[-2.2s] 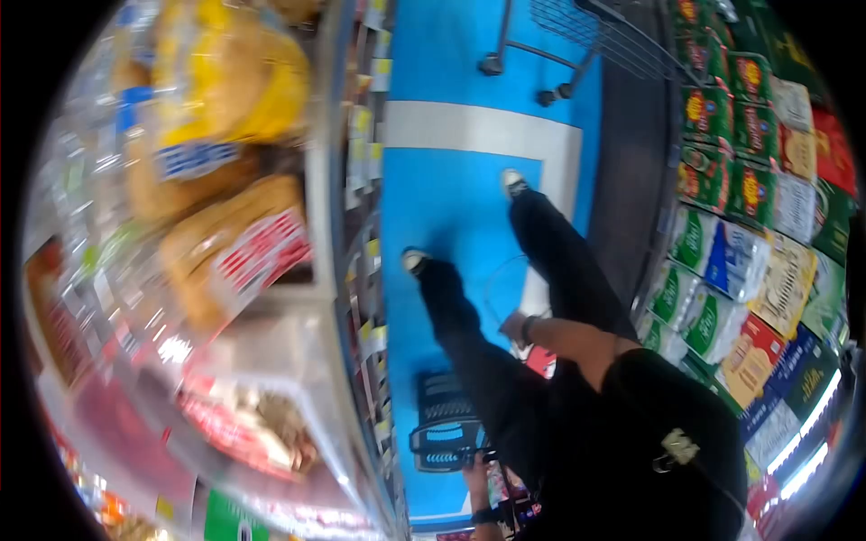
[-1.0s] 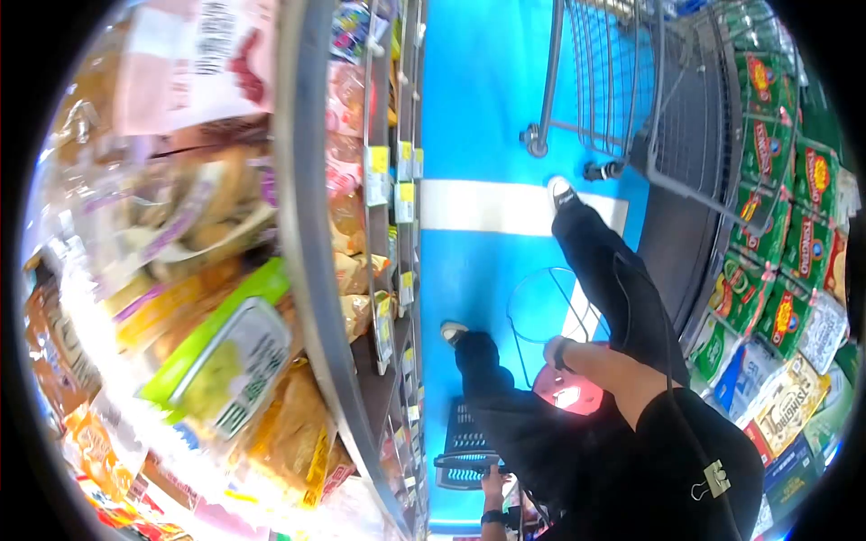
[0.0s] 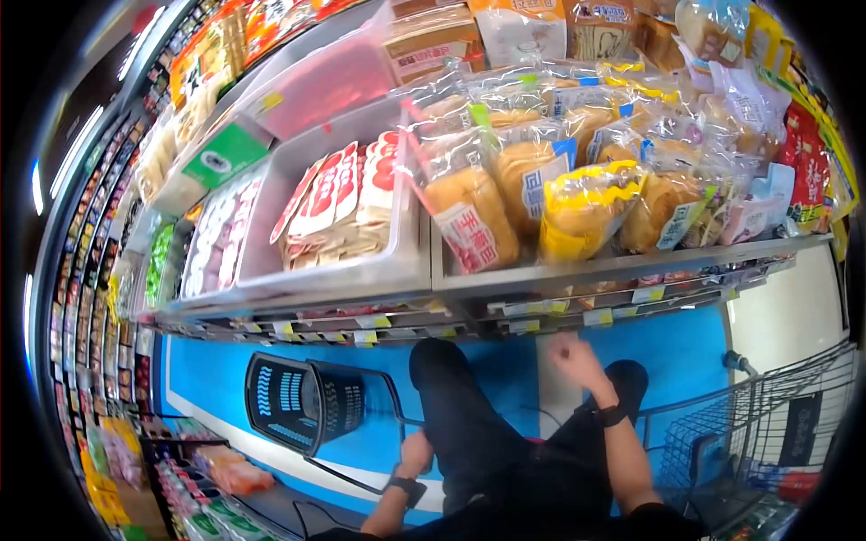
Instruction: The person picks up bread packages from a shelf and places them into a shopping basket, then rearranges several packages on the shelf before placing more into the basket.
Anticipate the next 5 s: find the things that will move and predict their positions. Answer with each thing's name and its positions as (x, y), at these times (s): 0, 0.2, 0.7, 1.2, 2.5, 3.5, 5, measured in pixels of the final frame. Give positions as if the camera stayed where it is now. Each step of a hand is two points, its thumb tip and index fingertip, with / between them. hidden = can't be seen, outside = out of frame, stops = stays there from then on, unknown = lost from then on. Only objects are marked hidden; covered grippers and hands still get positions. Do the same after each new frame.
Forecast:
black shopping basket: (304, 402) (296, 419) (308, 475) (335, 427) (389, 414) stops
yellow-label bread package: (589, 210) (589, 210) (573, 210) (587, 213) (639, 261) (413, 409) hidden
blue-label bread package: (532, 179) (532, 179) (532, 179) (532, 179) (532, 179) (532, 179) (565, 240)
left hand: (428, 434)/(424, 432) (409, 438)/(396, 431) (255, 472)/(261, 465) (397, 448)/(378, 435) (502, 236)/(419, 198) (411, 411)/(386, 391) (471, 374)/(469, 369)
right hand: (551, 351)/(555, 349) (589, 302)/(601, 293) (550, 247)/(609, 192) (557, 245)/(611, 193) (601, 287)/(638, 251) (408, 408)/(420, 375) (587, 279)/(600, 232)

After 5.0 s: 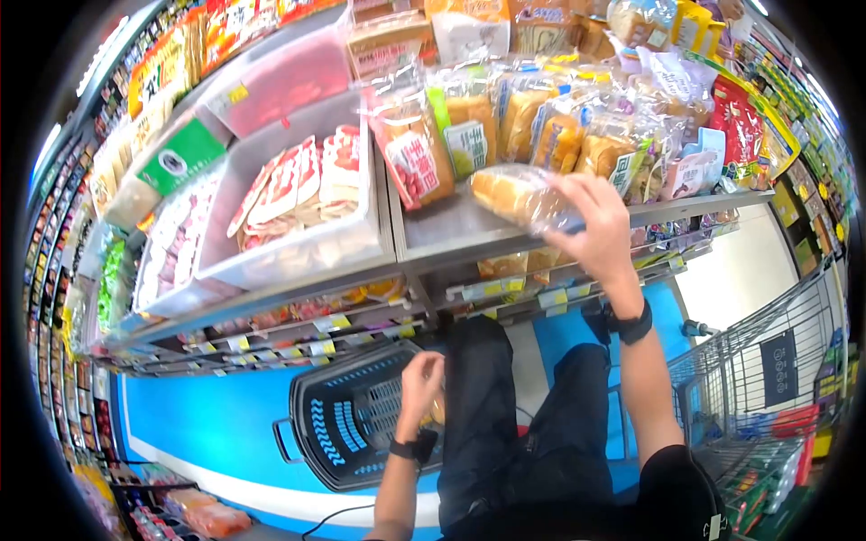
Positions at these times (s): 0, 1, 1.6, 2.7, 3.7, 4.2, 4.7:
blue-label bread package: (521, 197) (457, 382) (452, 389) (437, 390) (439, 392) (418, 411) (360, 438)
green-label bread package: (612, 160) (624, 167) (483, 328) (499, 363) (496, 366) (477, 378) (379, 420)
"Delicious" bread package: (558, 142) (558, 142) (558, 142) (596, 162) (590, 161) (623, 246) (539, 378)
"Delicious" bread package: (525, 119) (525, 119) (525, 119) (525, 119) (525, 119) (584, 183) (499, 354)
left hand: (440, 359)/(438, 354) (427, 392)/(483, 365) (436, 413)/(450, 353) (473, 394)/(436, 369) (471, 398)/(439, 370) (463, 402)/(426, 375) (332, 441)/(351, 425)
right hand: (548, 224)/(555, 176) (582, 186)/(640, 155) (496, 356)/(508, 295) (639, 166)/(648, 152) (573, 149)/(608, 126) (621, 271)/(649, 187) (546, 395)/(531, 339)

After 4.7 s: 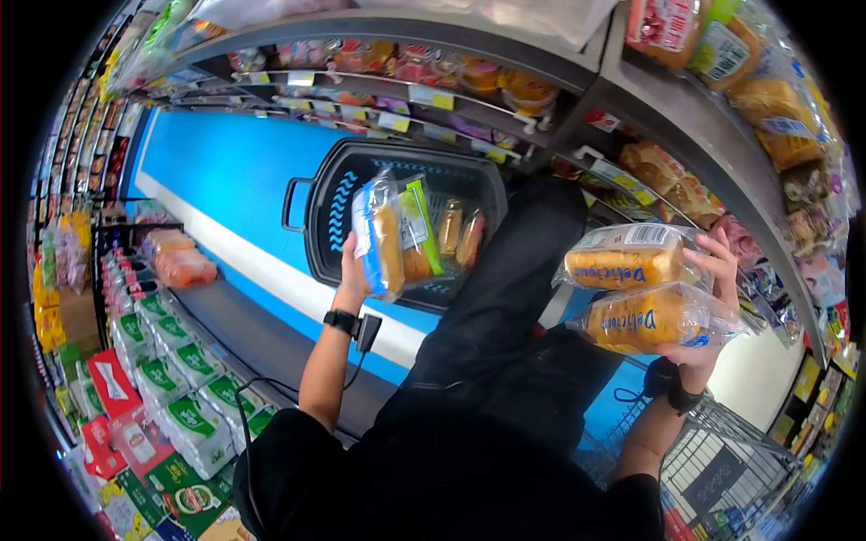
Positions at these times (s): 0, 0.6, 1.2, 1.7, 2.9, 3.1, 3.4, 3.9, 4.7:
blue-label bread package: (379, 237) (468, 216) hidden hidden hidden hidden hidden hidden hidden
green-label bread package: (417, 230) (448, 233) hidden hidden hidden hidden hidden hidden hidden
"Delicious" bread package: (652, 321) (618, 318) (526, 253) (478, 223) (459, 225) (462, 223) (461, 228) hidden hidden
"Delicious" bread package: (629, 260) (591, 254) (476, 226) (428, 225) (440, 218) (437, 214) (437, 229) hidden hidden
purple swirl bread packages: (803, 223) (803, 223) (803, 223) (803, 223) (803, 223) (804, 217) (797, 211) (799, 198) (795, 202)
left hand: (350, 227)/(381, 218) (483, 227)/(461, 204) (431, 195)/(457, 202) (417, 221)/(436, 218) (435, 234)/(436, 231) (441, 233)/(423, 214) (442, 211)/(435, 206) (474, 205)/(478, 203) (568, 210)/(574, 208)
right hand: (655, 348)/(677, 276) (622, 357)/(638, 271) (565, 195)/(547, 182) (479, 177)/(488, 181) (842, 242)/(850, 253) unknown

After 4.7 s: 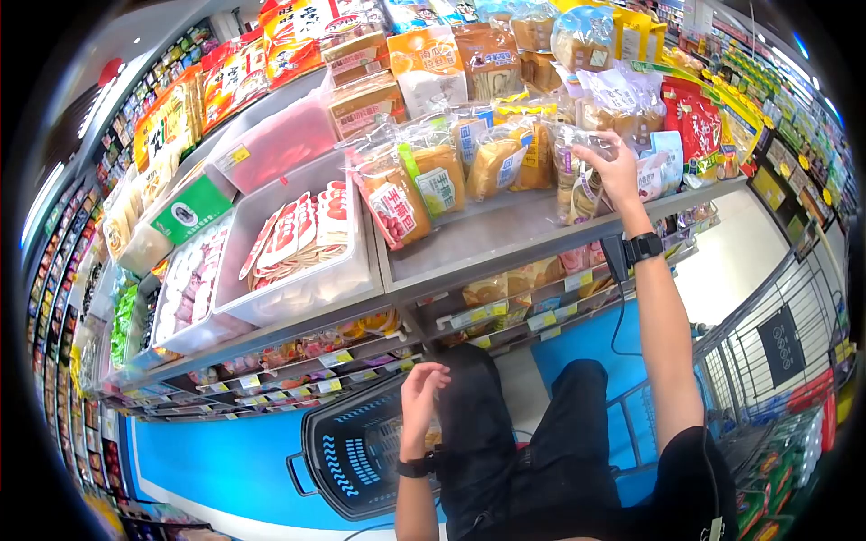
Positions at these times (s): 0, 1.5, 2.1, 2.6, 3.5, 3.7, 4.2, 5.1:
purple swirl bread packages: (579, 179) (455, 379) (408, 437) (384, 441) (414, 435) (412, 437) (395, 437) (408, 446)
left hand: (438, 369)/(442, 365) (496, 436)/(456, 347) (382, 443)/(396, 409) (362, 453)/(381, 435) (430, 445)/(412, 437) (423, 443)/(406, 438) (399, 432)/(372, 434) (383, 408)/(379, 404)
right hand: (578, 145)/(590, 133) (460, 409)/(472, 388) (374, 428)/(383, 364) (383, 458)/(396, 404) (450, 326)/(442, 314) (491, 168)/(490, 133) (504, 151)/(512, 101) (518, 189)/(529, 154)

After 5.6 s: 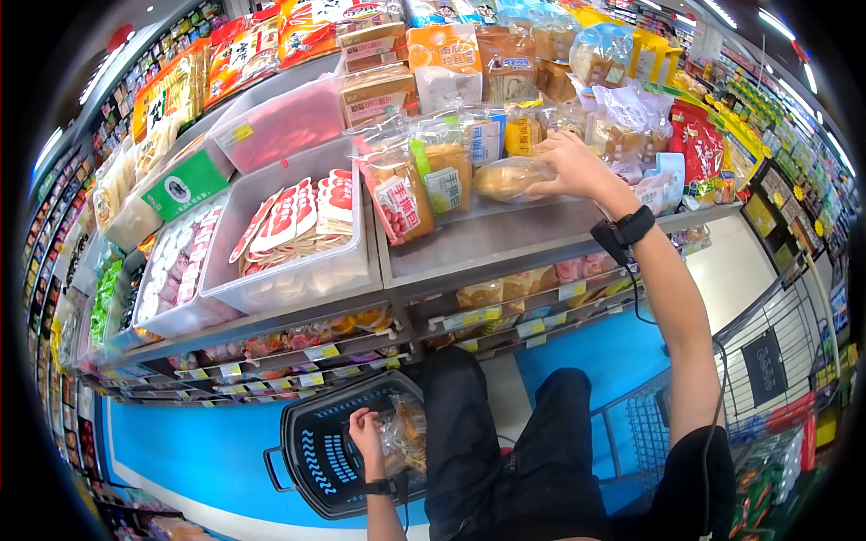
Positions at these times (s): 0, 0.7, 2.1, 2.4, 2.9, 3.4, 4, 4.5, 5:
blue-label bread package: (514, 179) (605, 125) (380, 425) (364, 441) (402, 417) (395, 417) (387, 415) (388, 414) (378, 410)
yellow-label bread package: hidden (573, 196) (363, 466) (345, 473) (382, 427) (374, 432) (366, 428) (345, 425) (345, 425)
left hand: (368, 410)/(367, 406) (393, 402)/(395, 397) (355, 462)/(377, 446) (327, 465)/(348, 451) (372, 403)/(377, 407) (367, 405)/(367, 418) (386, 406)/(377, 411) (379, 402)/(364, 402) (380, 420)/(368, 415)
right hand: (535, 190)/(549, 166) (627, 139)/(620, 146) (427, 455)/(428, 439) (427, 460)/(412, 445) (448, 423)/(443, 412) (453, 417)/(450, 407) (460, 404)/(457, 396) (476, 360)/(474, 351) (456, 184)/(445, 153)

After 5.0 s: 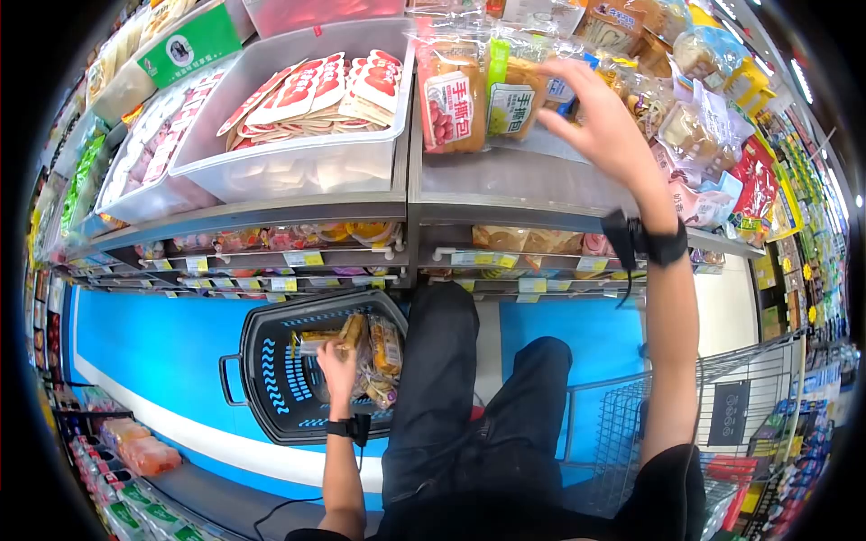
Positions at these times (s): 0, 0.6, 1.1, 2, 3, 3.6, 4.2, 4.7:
pair of green-label bread packages: (514, 95) (514, 98) (520, 103) (554, 127) (385, 363) (330, 355) (314, 345) hidden
red-label bread package: (452, 101) (452, 101) (452, 101) (452, 101) (452, 101) (452, 101) (452, 101) (457, 130)
left hand: (351, 347)/(340, 338) (368, 344)/(362, 339) (375, 341)/(373, 337) (412, 327)/(415, 324) (369, 450)/(317, 317) (324, 360)/(323, 360) (361, 323)/(361, 316) (463, 135)/(478, 77)
right hand: (546, 107)/(546, 67) (515, 83)/(519, 21) (528, 120)/(533, 51) (581, 158)/(597, 106) (453, 454)/(472, 368) (384, 374)/(384, 357) (588, 148)/(584, 142) (647, 99)/(659, 63)

